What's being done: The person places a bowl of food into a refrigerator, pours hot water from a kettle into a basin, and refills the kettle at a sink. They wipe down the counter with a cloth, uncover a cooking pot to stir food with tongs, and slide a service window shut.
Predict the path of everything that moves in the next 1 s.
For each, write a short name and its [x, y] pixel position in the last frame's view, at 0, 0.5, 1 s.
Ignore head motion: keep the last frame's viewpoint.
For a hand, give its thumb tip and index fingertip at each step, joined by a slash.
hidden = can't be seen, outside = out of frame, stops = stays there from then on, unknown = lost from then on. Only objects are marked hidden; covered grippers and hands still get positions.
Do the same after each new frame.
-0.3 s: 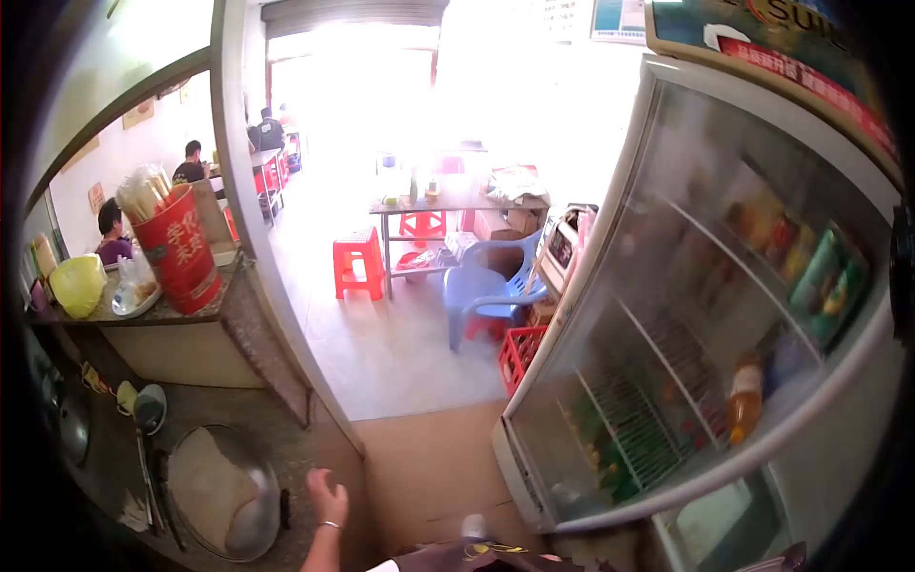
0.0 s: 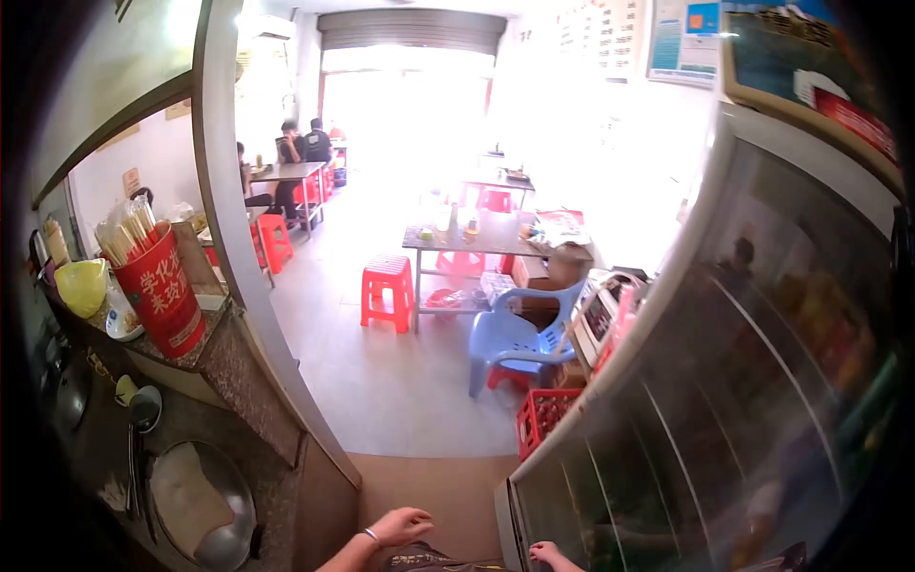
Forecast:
left hand: [426, 527]/[426, 520] [297, 239]/[335, 274] [358, 163]/[377, 186]
right hand: [527, 548]/[526, 547] [488, 460]/[490, 459] [497, 392]/[499, 392]

